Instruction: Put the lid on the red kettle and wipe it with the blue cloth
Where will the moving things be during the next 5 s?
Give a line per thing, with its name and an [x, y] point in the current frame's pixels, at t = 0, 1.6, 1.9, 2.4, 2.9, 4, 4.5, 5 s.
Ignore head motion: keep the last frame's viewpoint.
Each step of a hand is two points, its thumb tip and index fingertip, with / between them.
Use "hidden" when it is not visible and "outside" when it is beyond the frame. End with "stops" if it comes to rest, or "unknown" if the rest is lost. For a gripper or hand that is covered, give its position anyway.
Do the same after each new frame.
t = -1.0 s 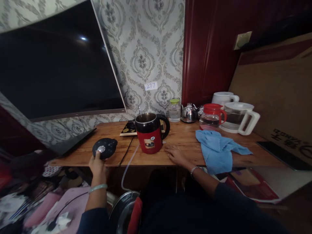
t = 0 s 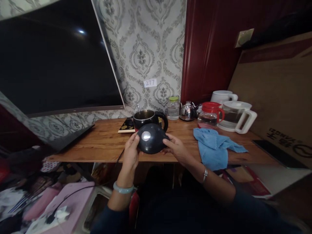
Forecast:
black kettle lid: [152, 138] [145, 118] [144, 117] [144, 117] [149, 116] [152, 116] stops
red kettle: [146, 122] [146, 122] [146, 122] [147, 135] [151, 134] [156, 135] stops
left hand: [140, 135]/[142, 132] [142, 122]/[139, 116] [139, 119]/[138, 115] [132, 118]/[139, 118] [139, 120]/[141, 119] [149, 119]/[142, 115] unknown
right hand: [161, 140]/[158, 138] [150, 120]/[150, 113] [148, 117]/[148, 112] [154, 116]/[155, 114] [160, 116]/[161, 115] [161, 116]/[160, 113] stops

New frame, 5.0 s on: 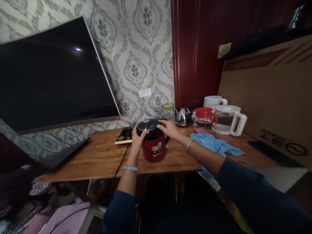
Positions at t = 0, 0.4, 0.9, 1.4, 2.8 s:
black kettle lid: [149, 125] [149, 124] [149, 125] [149, 125] [166, 120]
red kettle: [154, 144] [154, 144] [154, 144] [154, 143] [169, 138]
left hand: [145, 129]/[139, 124] [145, 129]/[139, 124] [144, 129]/[139, 124] [144, 129]/[137, 123] [160, 131]/[156, 126]
right hand: [156, 126]/[156, 120] [156, 126]/[156, 121] [155, 126]/[157, 121] [155, 127]/[156, 122] [184, 127]/[184, 123]

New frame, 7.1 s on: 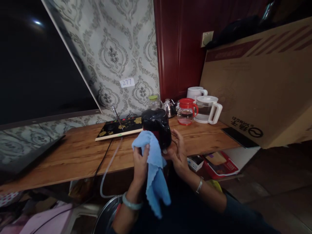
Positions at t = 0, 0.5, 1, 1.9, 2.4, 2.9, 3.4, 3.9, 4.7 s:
black kettle lid: [154, 114] [154, 114] [154, 114] [153, 114] [152, 115] [152, 115] [152, 115] [152, 115] [162, 113]
red kettle: [157, 128] [157, 128] [157, 130] [156, 132] [154, 129] [155, 131] [155, 131] [155, 130] [163, 131]
blue cloth: [154, 166] [194, 131] [172, 140] [171, 141] [164, 138] [160, 156] [138, 161] [139, 142] [149, 142]
left hand: [149, 143]/[147, 138] [159, 135]/[159, 133] unknown
right hand: [167, 148]/[171, 130] [198, 123]/[201, 114] [172, 130]/[169, 129] [171, 130]/[168, 131] [158, 144]/[151, 137] [161, 158]/[155, 149] [147, 157]/[141, 142] [144, 140]/[146, 131] [171, 130]/[173, 131]

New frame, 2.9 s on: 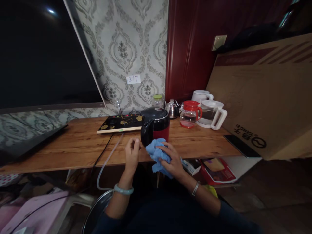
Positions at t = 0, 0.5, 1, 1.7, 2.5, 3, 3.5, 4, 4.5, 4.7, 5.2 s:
black kettle lid: [156, 113] [156, 113] [156, 113] [166, 112] [170, 105] [170, 104] stops
red kettle: [157, 129] [157, 129] [157, 129] [165, 130] [170, 118] stops
blue cloth: [159, 155] [138, 158] [139, 139] [150, 141] [159, 142] [159, 139] [162, 138] [157, 147] [137, 144] [137, 153] [149, 144]
left hand: [140, 139]/[141, 145] [133, 141]/[129, 136] [139, 121]/[140, 120] unknown
right hand: [160, 157]/[155, 148] [146, 155]/[142, 139] [145, 138]/[148, 129] [173, 130]/[174, 132] [185, 112]/[185, 114] [181, 122]/[191, 116] [180, 126]/[191, 120] [176, 141]/[176, 136] [176, 143]/[175, 139] stops

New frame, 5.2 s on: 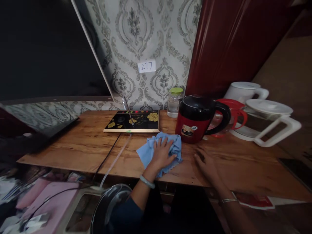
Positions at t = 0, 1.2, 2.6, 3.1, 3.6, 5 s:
blue cloth: [160, 151] [148, 167] [163, 161] [190, 162] [188, 147] [185, 147]
left hand: [175, 155]/[173, 141] [161, 167]/[161, 159] [154, 156]/[156, 145] [156, 153]/[156, 148] stops
right hand: [195, 154]/[193, 149] [194, 155]/[191, 151] [171, 170]/[165, 152] [206, 167]/[199, 153] [199, 156]/[198, 136] outside

